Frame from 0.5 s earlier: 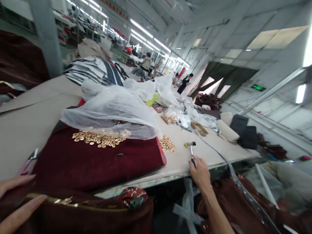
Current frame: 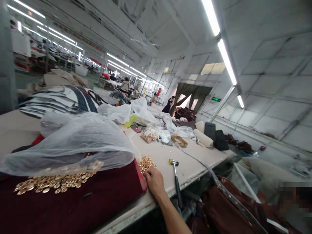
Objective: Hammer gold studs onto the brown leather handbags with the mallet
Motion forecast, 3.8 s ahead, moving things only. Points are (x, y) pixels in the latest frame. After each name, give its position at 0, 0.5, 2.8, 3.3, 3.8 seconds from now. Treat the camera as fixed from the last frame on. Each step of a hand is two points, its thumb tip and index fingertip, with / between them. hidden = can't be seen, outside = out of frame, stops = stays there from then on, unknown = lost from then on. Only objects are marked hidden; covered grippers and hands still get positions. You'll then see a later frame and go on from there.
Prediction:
right hand: (145, 174)/(143, 177) (103, 228)/(114, 226) outside (45, 194)/(44, 196) (47, 210)/(47, 214)

